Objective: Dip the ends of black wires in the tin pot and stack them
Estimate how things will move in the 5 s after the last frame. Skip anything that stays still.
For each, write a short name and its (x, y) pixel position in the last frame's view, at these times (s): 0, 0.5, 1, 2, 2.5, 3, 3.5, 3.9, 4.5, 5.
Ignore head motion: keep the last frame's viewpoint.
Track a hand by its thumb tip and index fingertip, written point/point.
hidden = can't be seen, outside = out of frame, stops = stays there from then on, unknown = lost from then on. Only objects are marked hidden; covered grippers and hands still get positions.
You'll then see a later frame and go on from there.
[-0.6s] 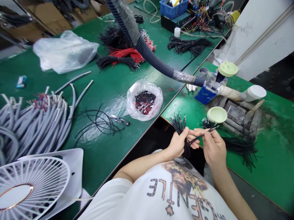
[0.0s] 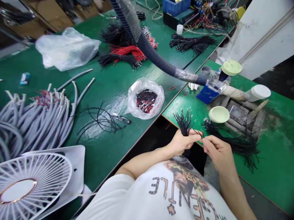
large bundle of black wires: (185, 126) (181, 125) (180, 123) (181, 124) (183, 125) (181, 125) (183, 125) (183, 124) stops
small bunch of black wires: (202, 137) (198, 137) (198, 136) (198, 134) (200, 133) (200, 134) (200, 134) (210, 134) (223, 116) (221, 116)
left hand: (201, 136)/(200, 136) (199, 133)/(197, 136) (196, 129)/(197, 132) (198, 131)/(196, 136) (200, 133)/(199, 136) (199, 133)/(199, 136) (199, 133)/(199, 136) (200, 131)/(200, 132) (198, 127)/(198, 128) (198, 127)/(198, 129)
right hand: (203, 140)/(203, 148) (199, 139)/(197, 146) (200, 136)/(198, 145) (199, 136)/(197, 143) (202, 137)/(200, 143) (201, 138)/(200, 145) (201, 137)/(201, 145) (213, 133)/(211, 139) (225, 117)/(226, 122) (223, 117)/(224, 121)

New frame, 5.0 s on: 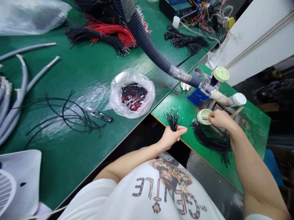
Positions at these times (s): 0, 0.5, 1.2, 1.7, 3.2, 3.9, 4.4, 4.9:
large bundle of black wires: (173, 122) (173, 122) (173, 123) (173, 122) (175, 129) (175, 131) (167, 127) (171, 126)
small bunch of black wires: (208, 118) (229, 117) (225, 118) (241, 122) hidden hidden hidden hidden
small bunch of black wires: hidden hidden hidden hidden (192, 133) (189, 131) (201, 134) (186, 136)
left hand: (188, 129)/(187, 130) (188, 129)/(187, 131) (188, 130)/(187, 131) (188, 130)/(186, 130) (186, 134)/(188, 143) (186, 136)/(186, 149) (177, 128)/(184, 132) (187, 133)/(181, 143)
right hand: (209, 120)/(209, 123) (230, 117)/(231, 122) (222, 115)/(224, 117) (242, 124)/(244, 127) (191, 132)/(188, 137) (190, 130)/(186, 129) (203, 132)/(198, 136) (185, 141)/(184, 148)

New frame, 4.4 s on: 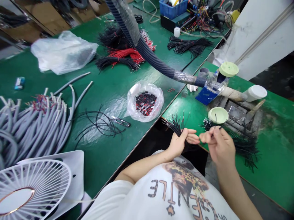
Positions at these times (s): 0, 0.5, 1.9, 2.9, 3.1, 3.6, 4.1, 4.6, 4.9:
small bunch of black wires: (211, 133) (197, 136) (198, 137) (198, 135) stops
left hand: (186, 127)/(195, 132) (196, 132)/(192, 142) (197, 131)/(194, 139) (196, 130)/(194, 136) (198, 132)/(195, 138) (198, 131)/(197, 137) stops
right hand: (214, 130)/(209, 134) (196, 141)/(196, 148) (201, 139)/(197, 144) (200, 139)/(197, 143) stops

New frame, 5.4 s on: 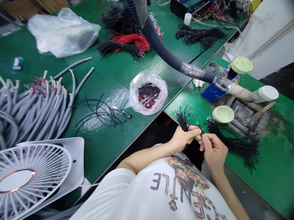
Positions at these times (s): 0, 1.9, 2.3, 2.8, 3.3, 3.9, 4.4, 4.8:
small bunch of black wires: (202, 132) (230, 149) (243, 125) (227, 115) (226, 115) (256, 117) (251, 117) (259, 118)
right hand: (204, 137)/(201, 140) (232, 155)/(229, 159) (249, 127)/(248, 135) (230, 116)/(228, 120) (231, 116)/(230, 120) (256, 117)/(258, 122) (252, 117)/(252, 120) (261, 118)/(262, 123)

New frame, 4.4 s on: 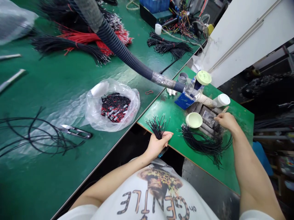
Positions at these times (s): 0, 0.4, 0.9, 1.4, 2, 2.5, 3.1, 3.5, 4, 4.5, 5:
large bundle of black wires: (158, 130) (158, 130) (158, 130) (168, 136) (171, 138) (169, 146) (154, 135) (161, 139) (156, 143) (153, 142) (154, 140)
small bunch of black wires: (215, 119) (220, 120) (197, 134) (204, 135) hidden hidden hidden hidden hidden hidden hidden
small bunch of black wires: hidden hidden hidden hidden hidden (179, 144) (198, 157) (178, 147) (175, 155) (171, 152) (171, 150)
left hand: (172, 134)/(173, 135) (172, 134)/(172, 135) (172, 135)/(173, 135) (178, 142)/(181, 143) (181, 145)/(186, 149) (180, 156)/(183, 164) (166, 136)/(172, 139) (179, 149)/(180, 148) (176, 150)/(175, 151) (173, 149)/(171, 151) (173, 146)/(171, 149)
right hand: (215, 119)/(216, 121) (221, 120)/(222, 124) (200, 136)/(199, 134) (209, 137)/(207, 133) (209, 146)/(208, 143) (176, 146)/(175, 150) (199, 152)/(196, 155) (177, 153)/(179, 163) (177, 158)/(173, 163) (173, 156)/(168, 157) (173, 153)/(169, 157)

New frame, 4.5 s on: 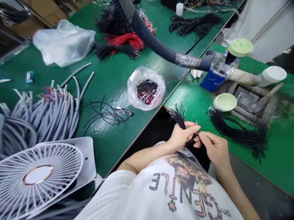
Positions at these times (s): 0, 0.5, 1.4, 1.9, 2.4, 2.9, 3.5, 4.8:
small bunch of black wires: (198, 131) (198, 130) (199, 128) (199, 129) (201, 128) (202, 128) (205, 126) (201, 126)
left hand: (200, 126)/(198, 130) (201, 123)/(198, 128) (201, 123)/(201, 127) (201, 123)/(201, 127) (201, 124)/(202, 126) (202, 124)/(203, 127) (204, 126)/(204, 131) (204, 125)/(201, 130)
right hand: (200, 135)/(195, 136) (200, 132)/(196, 137) (200, 131)/(197, 137) (201, 133)/(197, 136) (202, 132)/(200, 139) (204, 132)/(202, 139) (206, 130)/(204, 138) (203, 130)/(204, 140)

